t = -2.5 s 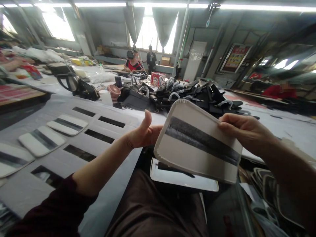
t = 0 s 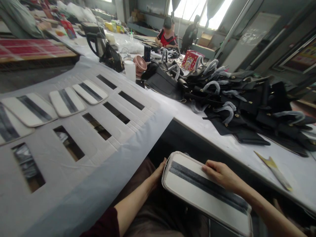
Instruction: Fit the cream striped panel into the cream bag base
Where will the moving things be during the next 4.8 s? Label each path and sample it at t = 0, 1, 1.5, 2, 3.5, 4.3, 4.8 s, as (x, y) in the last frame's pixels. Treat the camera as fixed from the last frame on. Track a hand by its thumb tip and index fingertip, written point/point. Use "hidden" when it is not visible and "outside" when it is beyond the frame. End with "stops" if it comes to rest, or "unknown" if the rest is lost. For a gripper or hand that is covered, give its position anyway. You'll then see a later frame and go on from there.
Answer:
cream panel with dark stripe: (206, 190) (205, 186) (205, 187) (205, 184) (209, 185) (212, 189) (215, 190)
black bag with cream base: (203, 196) (205, 192) (205, 191) (205, 189) (207, 192) (209, 194) (213, 194)
left hand: (166, 157)/(176, 164) (166, 159)/(174, 163) (167, 159)/(177, 164) (167, 157)/(179, 162) (165, 159)/(174, 167) (167, 161)/(171, 166) (172, 169)/(169, 170)
right hand: (202, 167)/(211, 175) (208, 164)/(205, 154) (176, 185)/(173, 166) (176, 187)/(171, 170) (177, 181)/(173, 165) (179, 183)/(174, 166) (179, 184)/(175, 168)

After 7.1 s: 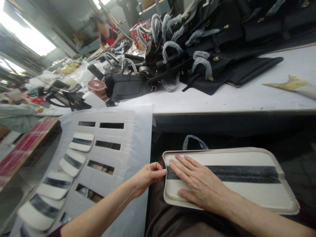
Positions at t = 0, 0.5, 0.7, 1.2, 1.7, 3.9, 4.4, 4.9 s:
cream panel with dark stripe: (225, 176) (229, 177) (229, 176) (229, 179) (221, 182) (218, 170) (223, 172) (213, 176)
left hand: (168, 171)/(161, 173) (170, 171)/(161, 173) (172, 171)/(162, 171) (173, 169)/(161, 172) (166, 171)/(162, 173) (270, 204)/(276, 183) (280, 202)/(280, 182) (285, 198)/(285, 184)

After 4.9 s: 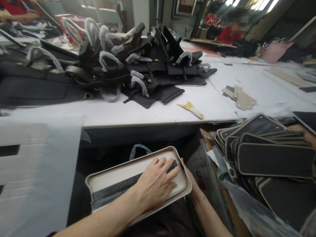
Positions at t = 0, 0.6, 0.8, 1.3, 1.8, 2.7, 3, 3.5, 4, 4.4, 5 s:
cream panel with dark stripe: (137, 186) (133, 185) (132, 184) (130, 188) (130, 188) (130, 185) (129, 184) (130, 181) (130, 181) (129, 180) (132, 181)
black bag with cream base: hidden (135, 185) (133, 184) (131, 187) (130, 188) (131, 185) (130, 183) (131, 181) stops
left hand: (177, 183)/(179, 172) (176, 182)/(176, 167) (174, 179)/(175, 169) (173, 189)/(176, 171) (173, 188)/(176, 170) (173, 187)/(175, 172) (173, 192)/(174, 172) stops

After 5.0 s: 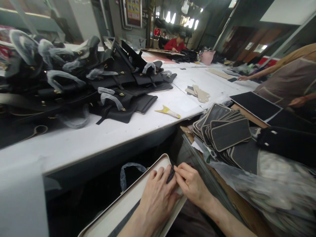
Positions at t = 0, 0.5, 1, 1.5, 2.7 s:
cream panel with dark stripe: (138, 207) (137, 207) (136, 212) (135, 215) (144, 207)
black bag with cream base: (137, 205) (137, 206) (136, 210) (138, 211) (143, 208)
left hand: (179, 195)/(179, 177) (179, 195)/(178, 176) (178, 193)/(176, 175) (166, 179)/(169, 175) (161, 165)/(160, 150)
right hand: (177, 172)/(172, 177) (171, 168)/(175, 165) (169, 172)/(172, 172) (169, 173)/(172, 173) (170, 171)/(172, 176)

